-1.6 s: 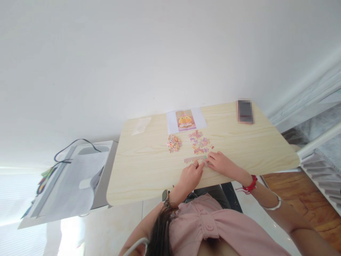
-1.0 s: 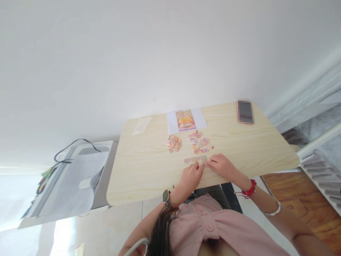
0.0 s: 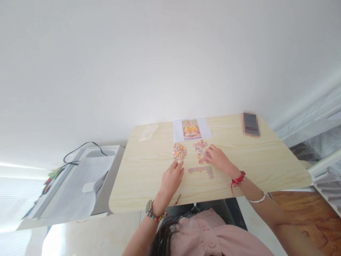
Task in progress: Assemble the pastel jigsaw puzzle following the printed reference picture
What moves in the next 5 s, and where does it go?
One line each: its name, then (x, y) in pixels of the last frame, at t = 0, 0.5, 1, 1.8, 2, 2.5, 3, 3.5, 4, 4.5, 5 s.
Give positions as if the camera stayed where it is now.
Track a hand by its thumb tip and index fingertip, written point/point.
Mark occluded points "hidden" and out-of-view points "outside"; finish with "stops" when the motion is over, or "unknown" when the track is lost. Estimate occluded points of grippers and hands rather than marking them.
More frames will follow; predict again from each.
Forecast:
pink jigsaw piece: hidden hidden hidden hidden hidden hidden (202, 142) (216, 143) stops
left hand: (181, 169)/(183, 163) (183, 175)/(184, 169) (185, 174)/(186, 170) (182, 168)/(184, 165) stops
right hand: (207, 156)/(206, 156) (196, 175)/(195, 174) (211, 159)/(211, 159) (215, 151)/(214, 153) (215, 150)/(214, 151) (208, 145)/(209, 149) (202, 148)/(204, 147) (216, 145)/(217, 144) (218, 148)/(213, 147) (217, 151)/(214, 152) (222, 153)/(220, 153)

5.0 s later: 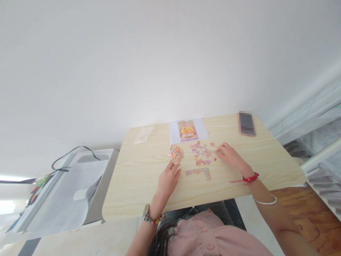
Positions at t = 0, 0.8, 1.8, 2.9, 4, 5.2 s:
left hand: (178, 170)/(180, 166) (179, 171)/(180, 167) (179, 171)/(180, 166) (180, 171)/(181, 167) (194, 165)/(196, 162) (191, 167)/(194, 163)
right hand: (219, 154)/(217, 154) (216, 156)/(213, 155) (214, 153)/(213, 154) (215, 165)/(213, 166) (209, 155)/(207, 156) (220, 152)/(219, 152)

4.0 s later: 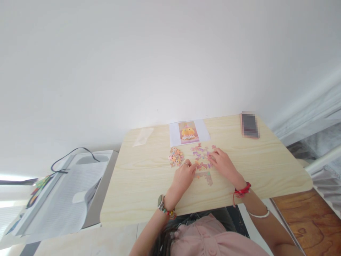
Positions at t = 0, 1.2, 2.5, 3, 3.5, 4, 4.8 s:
pastel jigsaw piece: hidden hidden hidden hidden (210, 152) (209, 152) (193, 180)
left hand: (195, 169)/(198, 166) (192, 171)/(195, 166) (187, 173)/(189, 169) (181, 171)/(184, 166) (182, 170)/(184, 166) (180, 170)/(182, 166) (179, 177)/(181, 170)
right hand: (210, 158)/(209, 159) (222, 155)/(221, 155) (221, 154)/(216, 152) (212, 147)/(207, 147) (210, 150)/(210, 151) (210, 150)/(209, 151) (195, 181)/(196, 182)

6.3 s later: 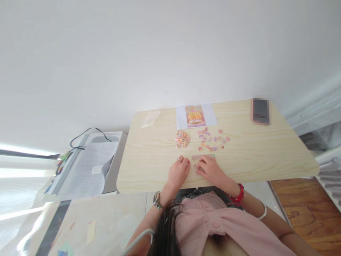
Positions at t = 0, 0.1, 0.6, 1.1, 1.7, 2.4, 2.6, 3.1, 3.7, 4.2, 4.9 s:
pastel jigsaw piece: (196, 166) (196, 166) (202, 165) (223, 151) (225, 151) hidden hidden hidden hidden hidden hidden
pale green and pink jigsaw piece: hidden hidden hidden hidden hidden hidden hidden hidden hidden (212, 137) (212, 160)
left hand: (189, 164)/(189, 165) (188, 165)/(189, 164) (193, 165)/(195, 163) (198, 161)/(200, 159) (197, 160)/(199, 158) (193, 157)/(194, 156) (192, 156)/(193, 154) (189, 155)/(190, 153) (186, 157)/(187, 155) (188, 157)/(189, 155) (206, 160)/(211, 157)
right hand: (197, 171)/(198, 170) (198, 168)/(197, 167) (202, 166)/(202, 167) (226, 150)/(225, 152) (229, 151)/(226, 149) (227, 149)/(225, 148) (230, 140)/(226, 140) (224, 143)/(224, 143) (220, 139)/(219, 139) (214, 141)/(211, 141) (213, 163)/(214, 162)

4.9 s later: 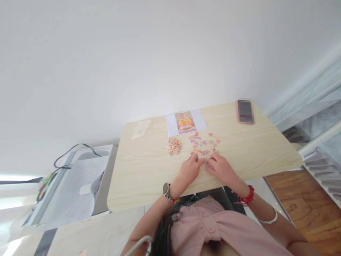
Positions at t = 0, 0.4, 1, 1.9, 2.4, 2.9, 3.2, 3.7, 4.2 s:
pale green and pink jigsaw piece: (206, 164) (205, 162) (213, 164) (206, 161) (205, 162) (214, 164) stops
left hand: (199, 165)/(204, 162) (199, 164)/(204, 162) (198, 164)/(204, 161) (198, 164)/(204, 161) (198, 163)/(203, 162) (200, 162)/(204, 161) (200, 161)/(204, 158) (193, 169)/(196, 164) (200, 169)/(205, 161)
right hand: (206, 167)/(207, 166) (208, 165)/(207, 168) (216, 167)/(213, 167) (209, 163)/(210, 164) (208, 165)/(208, 165) (222, 158)/(220, 159) (220, 156)/(218, 156) (203, 146)/(203, 146) (204, 144)/(204, 146)

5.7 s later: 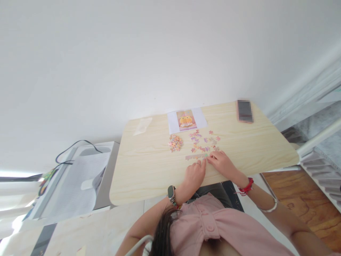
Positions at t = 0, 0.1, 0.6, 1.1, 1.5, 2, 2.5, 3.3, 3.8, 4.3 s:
pale green and pink jigsaw piece: hidden hidden (214, 161) (208, 162) (207, 162) (218, 151) (213, 156) (190, 170) (192, 168) (188, 164)
left hand: (202, 168)/(205, 160) (202, 168)/(205, 161) (202, 173)/(205, 164) (202, 171)/(205, 163) (202, 171)/(206, 163) (203, 169)/(206, 162) (187, 168)/(189, 161) (188, 173)/(187, 173) (190, 171)/(189, 170) (187, 168)/(186, 166)
right hand: (209, 160)/(208, 162) (212, 160)/(209, 160) (217, 161)/(213, 160) (210, 163)/(209, 162) (208, 162)/(208, 163) (220, 155)/(214, 153) (215, 157)/(214, 157) (192, 169)/(192, 170) (194, 167)/(194, 168) (191, 166)/(192, 166)

